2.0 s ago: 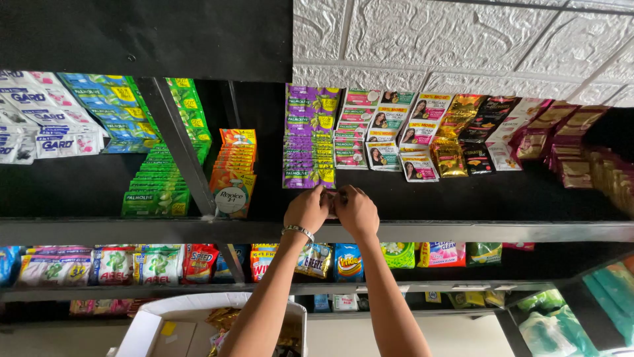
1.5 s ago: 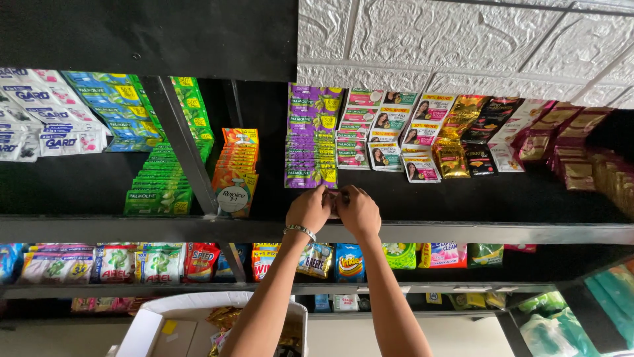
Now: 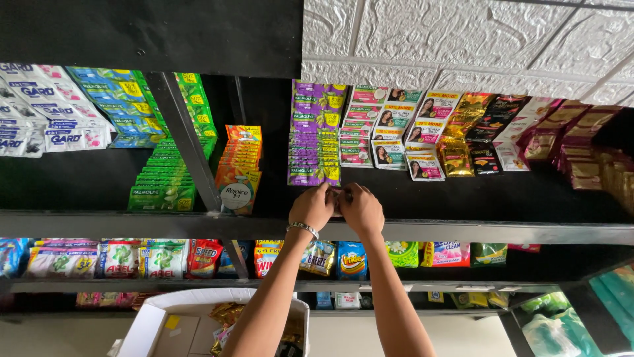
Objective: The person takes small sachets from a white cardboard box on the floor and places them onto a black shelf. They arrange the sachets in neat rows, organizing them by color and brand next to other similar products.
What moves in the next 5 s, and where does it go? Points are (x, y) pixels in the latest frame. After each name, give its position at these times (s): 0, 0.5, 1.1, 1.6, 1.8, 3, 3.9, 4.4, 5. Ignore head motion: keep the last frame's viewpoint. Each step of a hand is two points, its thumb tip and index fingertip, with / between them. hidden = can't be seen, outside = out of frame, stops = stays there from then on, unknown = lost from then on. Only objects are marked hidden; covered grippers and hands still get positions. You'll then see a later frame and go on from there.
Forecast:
pink and gold sachet bunch: (336, 200) (336, 197) (339, 192) (356, 210) (402, 289) outside outside (599, 175) (595, 179)
left hand: (331, 195)/(328, 189) (326, 198)/(326, 177) (322, 192)/(332, 176) (338, 201)/(349, 190) (380, 277)/(383, 265) outside outside (570, 169)/(562, 166) (557, 171)/(552, 172)
right hand: (343, 192)/(346, 190) (343, 195)/(350, 179) (349, 191)/(347, 179) (373, 220)/(370, 201) (411, 294)/(419, 274) outside outside (609, 165)/(607, 160) (605, 187)/(602, 179)

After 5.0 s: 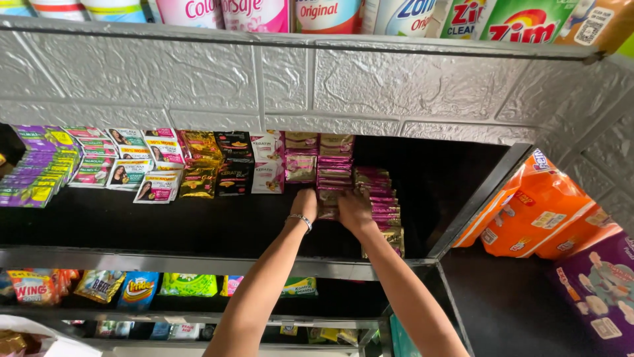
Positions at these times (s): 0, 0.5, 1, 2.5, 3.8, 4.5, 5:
pink and gold sachet bunch: (329, 203) (324, 209) (314, 209) (314, 209) (314, 209) (314, 209) hidden
pink and gold sachet bunch: hidden hidden hidden outside outside (292, 263) (324, 212)
left hand: (311, 194)/(312, 195) (303, 211)/(302, 209) outside/(84, 350) outside outside (276, 265)/(273, 261) (309, 212)/(307, 209)
right hand: (341, 213)/(342, 203) (327, 210)/(330, 197) (89, 352)/(88, 349) outside outside (312, 277)/(327, 251) (335, 216)/(353, 190)

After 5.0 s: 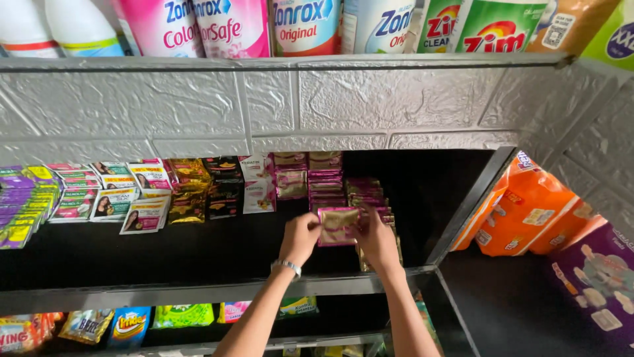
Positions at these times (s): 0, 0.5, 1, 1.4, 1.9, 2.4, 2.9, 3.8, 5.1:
pink and gold sachet bunch: (339, 225) (328, 221) (326, 220) (332, 222) stops
left hand: (322, 226)/(319, 224) (308, 215)/(309, 216) (304, 216)/(307, 215) (285, 245)/(284, 238) outside outside outside outside outside
right hand: (349, 228)/(365, 201) (331, 230)/(333, 217) (338, 231)/(334, 222) (293, 250)/(295, 240) outside outside outside outside outside

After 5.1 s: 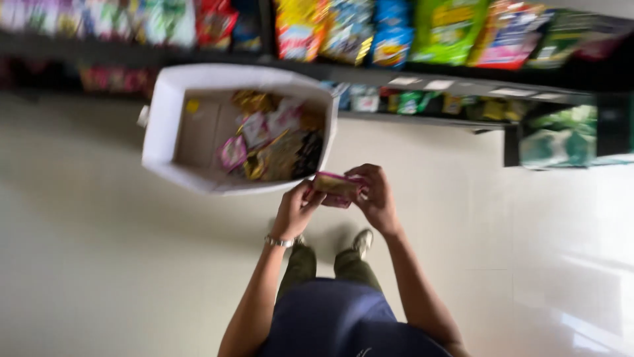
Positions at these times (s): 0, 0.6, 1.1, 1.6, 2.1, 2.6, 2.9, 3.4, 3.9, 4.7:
pink and gold sachet bunch: (337, 188) (632, 254) outside outside outside outside outside outside outside outside
left hand: (324, 195)/(321, 193) (579, 251)/(579, 239) outside outside outside outside outside outside outside outside
right hand: (345, 191)/(349, 172) (585, 253)/(583, 243) outside outside outside outside outside outside outside outside

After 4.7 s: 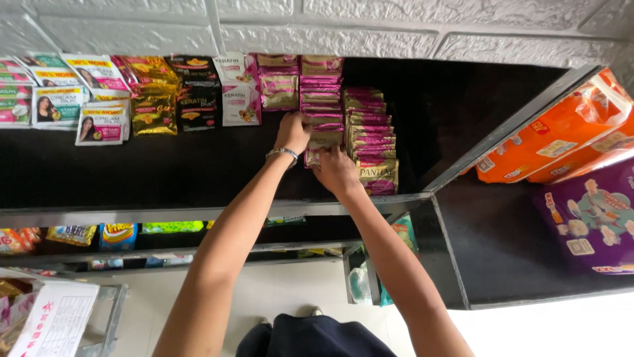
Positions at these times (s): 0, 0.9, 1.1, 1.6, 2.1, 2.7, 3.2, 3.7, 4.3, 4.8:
left hand: (309, 125)/(306, 123) (304, 139)/(301, 139) (302, 143)/(302, 144) (293, 156)/(287, 152) (63, 343)/(64, 321) outside outside outside outside outside
right hand: (313, 168)/(323, 157) (311, 164)/(324, 159) (312, 163)/(323, 157) (306, 156)/(317, 158) outside/(46, 351) outside outside outside outside outside

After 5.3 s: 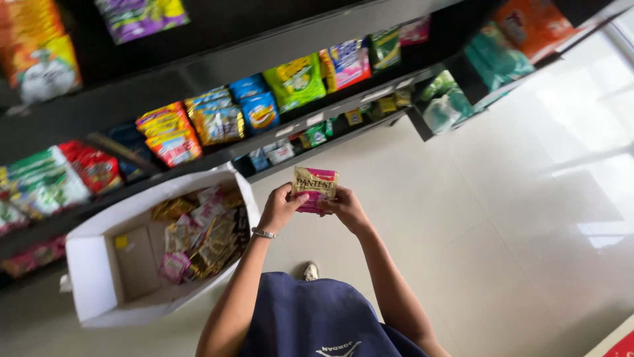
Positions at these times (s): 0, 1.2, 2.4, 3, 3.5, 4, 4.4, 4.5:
gold and pink Pantene sachet bunch: (315, 189) (483, 29) outside outside outside outside stops
left hand: (307, 196)/(305, 193) (483, 8)/(472, 21) outside outside outside outside outside outside
right hand: (320, 202)/(317, 194) (502, 33)/(522, 9) outside outside outside outside outside outside

